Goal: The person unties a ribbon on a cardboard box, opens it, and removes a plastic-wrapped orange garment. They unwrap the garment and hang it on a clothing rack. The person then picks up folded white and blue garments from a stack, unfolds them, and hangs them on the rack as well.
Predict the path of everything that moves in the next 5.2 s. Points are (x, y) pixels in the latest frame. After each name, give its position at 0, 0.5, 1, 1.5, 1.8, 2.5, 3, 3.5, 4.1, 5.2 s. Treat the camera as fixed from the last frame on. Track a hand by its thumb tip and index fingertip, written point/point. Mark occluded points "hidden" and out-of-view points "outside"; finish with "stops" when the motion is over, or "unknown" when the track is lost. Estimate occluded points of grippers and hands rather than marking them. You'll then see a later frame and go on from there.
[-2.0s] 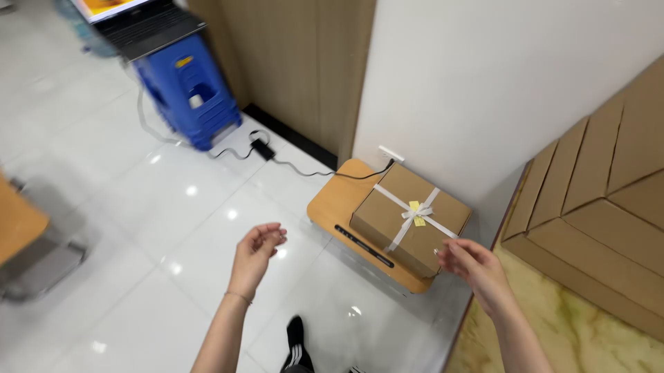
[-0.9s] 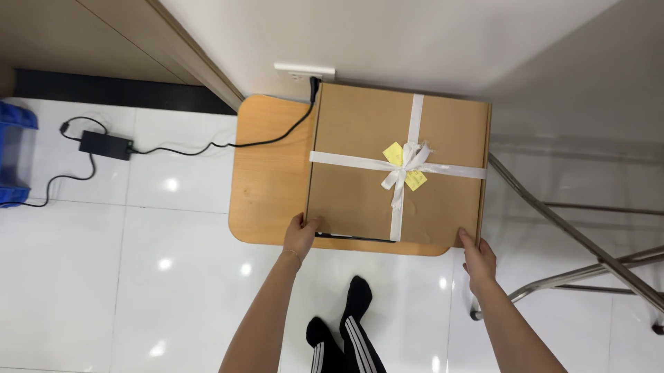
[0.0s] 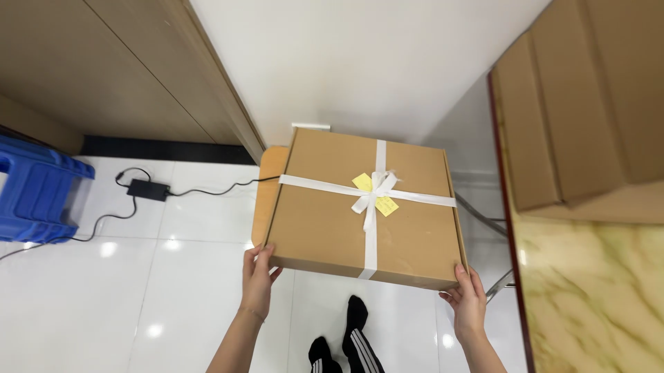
flat brown cardboard box: (367, 205) (471, 248) outside outside outside outside outside outside outside outside
white ribbon: (375, 194) (492, 255) outside outside outside outside outside outside stops
yellow paper tag: (375, 195) (493, 255) outside outside outside outside outside outside outside outside
left hand: (270, 246)/(270, 250) (311, 355)/(310, 296) outside outside outside outside outside outside outside outside
right hand: (459, 268)/(456, 263) outside outside outside outside outside outside outside outside outside

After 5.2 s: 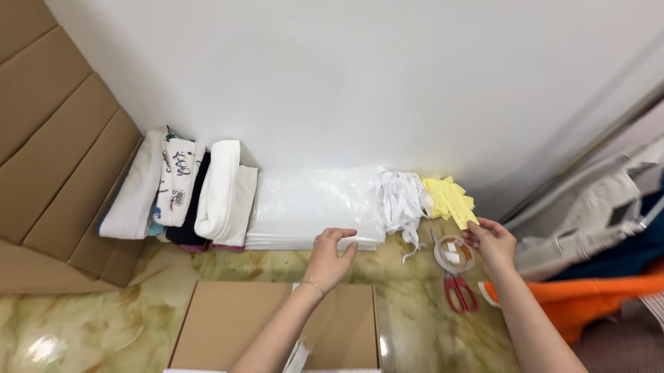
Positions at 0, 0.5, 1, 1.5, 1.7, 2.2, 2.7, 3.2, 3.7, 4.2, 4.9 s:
white ribbon: (299, 354) (299, 354) (299, 354) (296, 363) (296, 365) (304, 350) (303, 352) outside (287, 360) (259, 371) (256, 364)
yellow paper tag: (460, 210) (442, 192) hidden hidden hidden hidden hidden hidden hidden hidden hidden
left hand: (354, 247)/(355, 235) (321, 236)/(326, 228) (265, 276)/(270, 260) outside/(283, 364) (267, 366)/(273, 362) (291, 354)/(288, 355) (296, 351)/(297, 348) outside/(237, 369) (260, 351)/(260, 349) (234, 338)/(239, 366) outside
right hand: (469, 222)/(475, 219) (418, 209)/(422, 203) (314, 264)/(305, 252) (313, 366)/(311, 361) (324, 337)/(327, 334) (350, 333)/(348, 315) (325, 332)/(322, 327) (322, 335)/(323, 325) (321, 336)/(323, 324) (318, 335)/(321, 326) (285, 353)/(286, 344)

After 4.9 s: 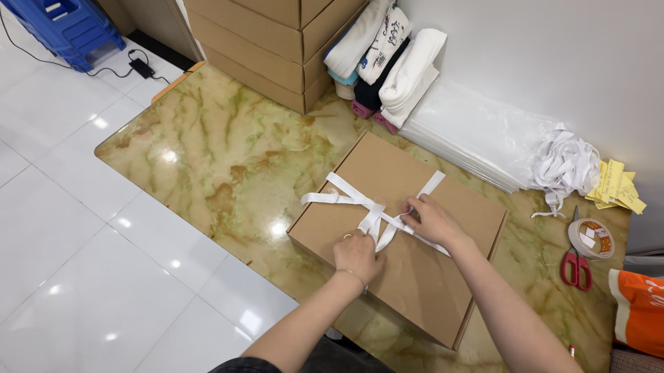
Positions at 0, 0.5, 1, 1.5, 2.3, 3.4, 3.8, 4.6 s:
white ribbon: (378, 214) (397, 217) (374, 217) (402, 229) (500, 136) (406, 68) (506, 24) (490, 109)
left hand: (382, 255)/(368, 250) (380, 262)/(370, 249) (368, 244)/(366, 230) (221, 240)/(225, 248) (476, 144)/(495, 166) outside outside/(201, 32) (409, 103)/(388, 140)
right hand: (404, 219)/(405, 215) (500, 170)/(493, 179) (518, 232)/(537, 225) (406, 232)/(411, 229) (506, 8)/(483, 36) (502, 145)/(439, 187) (638, 21)/(596, 60) outside

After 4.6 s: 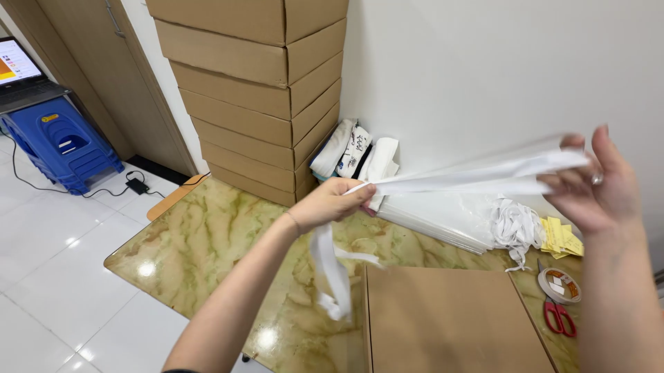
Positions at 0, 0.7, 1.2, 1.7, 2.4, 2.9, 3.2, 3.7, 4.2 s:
flat brown cardboard box: (451, 326) (451, 326) (451, 326) (451, 326) (451, 326) (451, 326) (457, 337) (413, 338) (370, 328)
white ribbon: (415, 184) (417, 248) (487, 282) (500, 261) (517, 228) hidden hidden hidden hidden
left hand: (374, 187)/(365, 211) (419, 181)/(424, 183) (467, 287)/(465, 298) (509, 282)/(510, 286) (419, 319)/(411, 311) (396, 287)/(396, 280) (370, 320)/(360, 302) (337, 352)/(332, 341) (295, 345)/(269, 343)
right hand: (603, 125)/(576, 141) (402, 240)/(397, 243) (527, 218)/(499, 246) (507, 247)/(529, 240) (504, 219)/(518, 218) (567, 296)/(554, 293) outside outside outside

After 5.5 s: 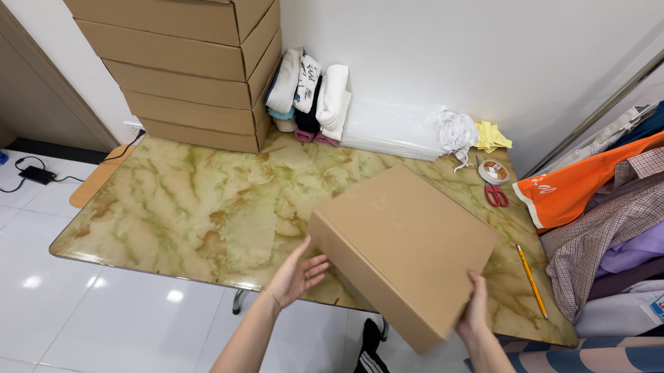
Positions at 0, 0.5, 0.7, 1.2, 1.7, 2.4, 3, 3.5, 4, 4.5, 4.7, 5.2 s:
flat brown cardboard box: (405, 249) (363, 218) (356, 216) (333, 229) (240, 228) (214, 177) (221, 175) (221, 175) (221, 175) (221, 175) (221, 175) (216, 168)
orange garment in clear plastic bag: hidden hidden hidden hidden hidden (227, 224) (231, 233) (220, 218) (421, 240) (426, 261) stops
left hand: (309, 240)/(307, 241) (295, 263)/(282, 268) (283, 255)/(279, 265) (249, 270)/(240, 286) (55, 229)/(82, 228) (131, 104)/(126, 82) (162, 260)/(171, 252) (158, 217)/(162, 210) (251, 214)/(251, 207) (192, 201)/(188, 195) (147, 165)/(142, 155) (139, 111)/(132, 94)
right hand: (469, 273)/(453, 272) (389, 277)/(376, 283) (428, 271)/(426, 270) (399, 210)/(405, 211) (322, 211)/(319, 212) (293, 219)/(291, 205) (253, 224)/(280, 214) (236, 216)/(244, 218) (456, 252)/(444, 253) (440, 256)/(466, 246) (350, 239)/(360, 221) (297, 228)/(308, 221)

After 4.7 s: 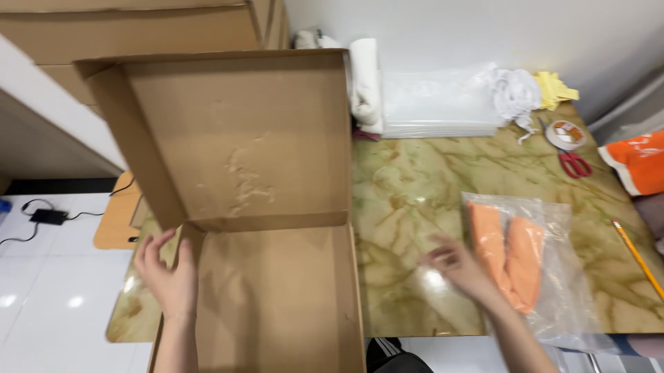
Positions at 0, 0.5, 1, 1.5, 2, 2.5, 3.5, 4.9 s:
flat brown cardboard box: (268, 220) (255, 216) (265, 268) (278, 278) (273, 276) (283, 272) (283, 214) (291, 233)
left hand: (184, 243)/(173, 231) (153, 176)/(136, 154) (144, 281)/(158, 253) (160, 349)/(176, 313) (174, 349)/(157, 344) (143, 328)/(180, 320) (155, 226)/(150, 192) (208, 294)/(213, 282)
right hand: (427, 264)/(431, 238) (357, 255)/(366, 242) (391, 256)/(394, 222) (415, 275)/(406, 278) (380, 306)/(386, 307) (427, 274)/(412, 280) (421, 176)/(419, 161) (387, 263)/(387, 256)

